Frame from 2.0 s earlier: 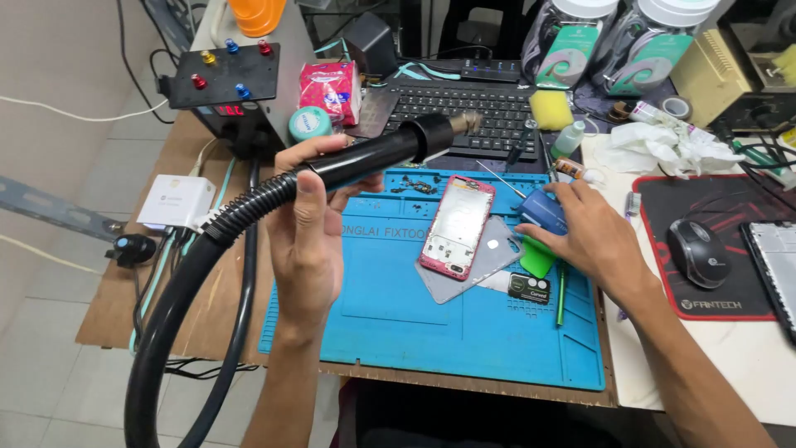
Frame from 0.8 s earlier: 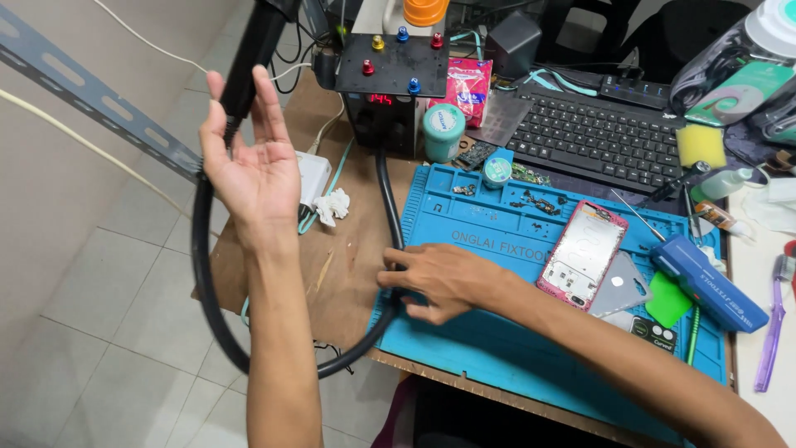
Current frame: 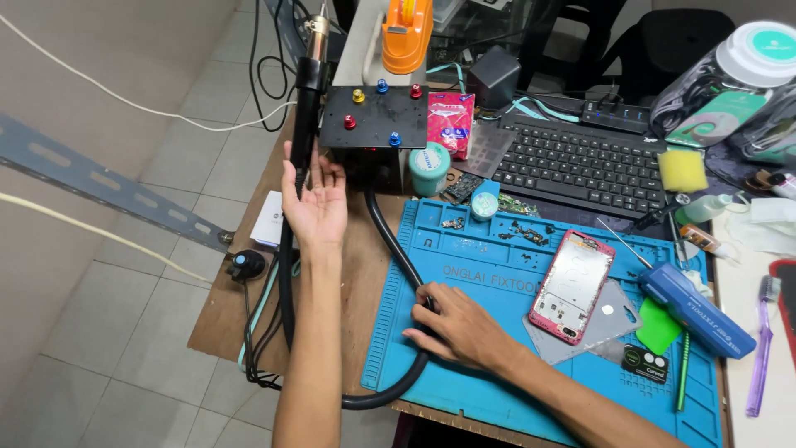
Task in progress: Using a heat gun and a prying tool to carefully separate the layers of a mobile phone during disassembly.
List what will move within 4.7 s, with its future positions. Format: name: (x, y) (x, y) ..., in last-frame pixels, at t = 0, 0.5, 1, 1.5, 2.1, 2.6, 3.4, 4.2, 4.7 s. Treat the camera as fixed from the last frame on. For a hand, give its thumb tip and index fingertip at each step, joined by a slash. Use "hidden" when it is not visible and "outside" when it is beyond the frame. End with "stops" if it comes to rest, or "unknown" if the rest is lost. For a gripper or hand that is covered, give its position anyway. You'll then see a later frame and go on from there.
pink phone frame: (571, 286) (571, 286) (571, 286) (571, 286) (570, 286) (568, 285) (582, 246) (573, 239) (569, 241)
blue rotary tool with metal rod: (696, 310) (696, 310) (696, 310) (693, 303) (689, 295) (676, 290) (688, 282) (682, 282) (665, 287)
left hand: (285, 162)/(287, 144) (292, 181)/(314, 182) (329, 180)/(343, 182) (556, 258)/(539, 231) (591, 274)/(573, 230) (592, 262)/(571, 229) (580, 213)/(569, 208) (553, 191)/(576, 178) (576, 189)/(585, 179)
right hand: (406, 332)/(423, 324) (409, 329)/(426, 321) (420, 332)/(410, 313) (619, 294)/(617, 275) (663, 303)/(678, 257) (650, 301)/(671, 267) (659, 286)/(683, 248) (655, 291)/(673, 244) (642, 301)/(650, 253)

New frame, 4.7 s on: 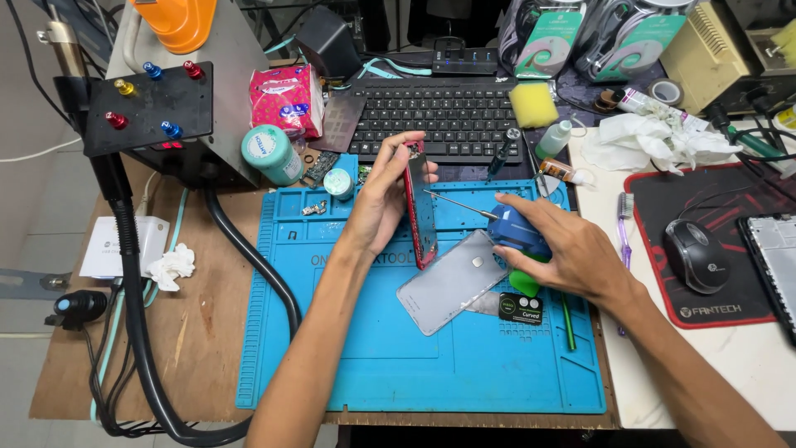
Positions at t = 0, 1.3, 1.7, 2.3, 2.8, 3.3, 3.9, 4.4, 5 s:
pink phone frame: (419, 205) (424, 210) (426, 212) (429, 213) (430, 214) (422, 211) (433, 216) stops
left hand: (400, 149)/(419, 136) (415, 159)/(431, 138) (421, 162)/(433, 140) (424, 167)/(436, 144) (423, 166)/(438, 143) (404, 153)/(433, 142) (407, 157)/(453, 147) stops
right hand: (502, 251)/(499, 200) (506, 257)/(506, 209) (507, 253)/(508, 206) (510, 251)/(512, 203) (510, 256)/(510, 210) (505, 265)/(502, 220) (501, 261)/(498, 218) (504, 265)/(500, 221) (502, 268)/(499, 224)

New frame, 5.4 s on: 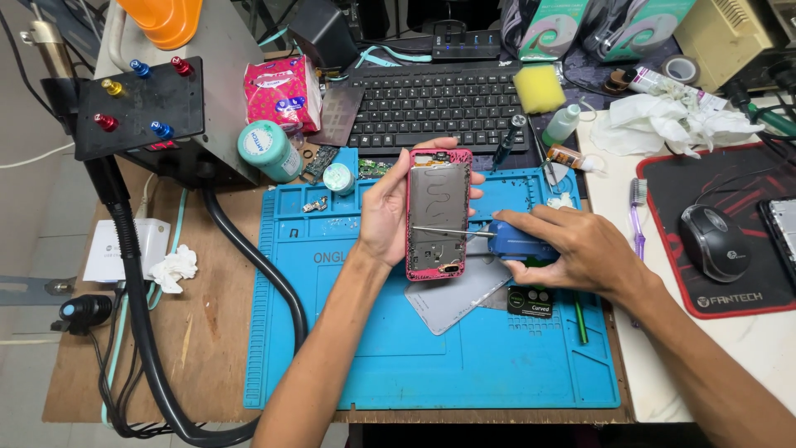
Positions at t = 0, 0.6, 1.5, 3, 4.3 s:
pink phone frame: (438, 214) (436, 213) (432, 209) (424, 203) (424, 202)
left hand: (406, 151)/(457, 140) (404, 151)/(455, 140) (402, 150)/(447, 135) (396, 148)/(428, 130) (400, 148)/(431, 132)

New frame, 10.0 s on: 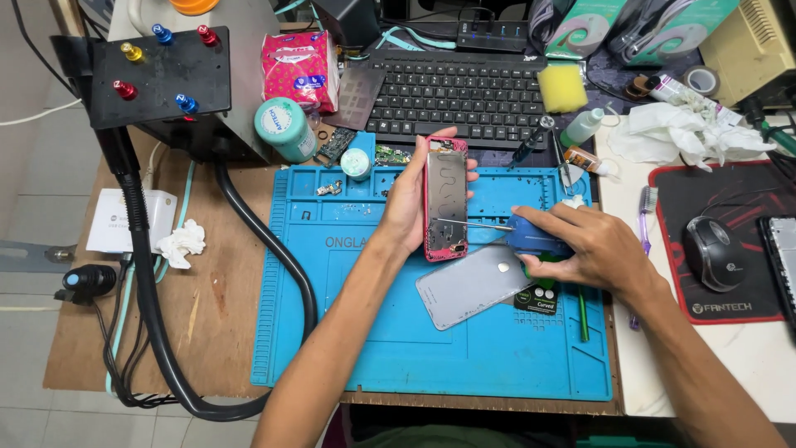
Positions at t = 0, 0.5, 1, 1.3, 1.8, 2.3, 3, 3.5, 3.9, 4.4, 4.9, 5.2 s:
pink phone frame: (445, 199) (449, 195) (453, 199) (457, 201) (453, 196) (430, 178) stops
left hand: (420, 138)/(457, 129) (416, 135)/(461, 122) (422, 136)/(468, 125) (429, 139)/(474, 128) (420, 135)/(465, 123) (378, 132)/(418, 108) stops
right hand: (523, 257)/(520, 213) (517, 257)/(516, 216) (516, 261)/(513, 220) (517, 255)/(517, 213) (521, 255)/(521, 213) (530, 244)/(534, 201) (532, 245)/(534, 204) (529, 246)/(531, 205) stops

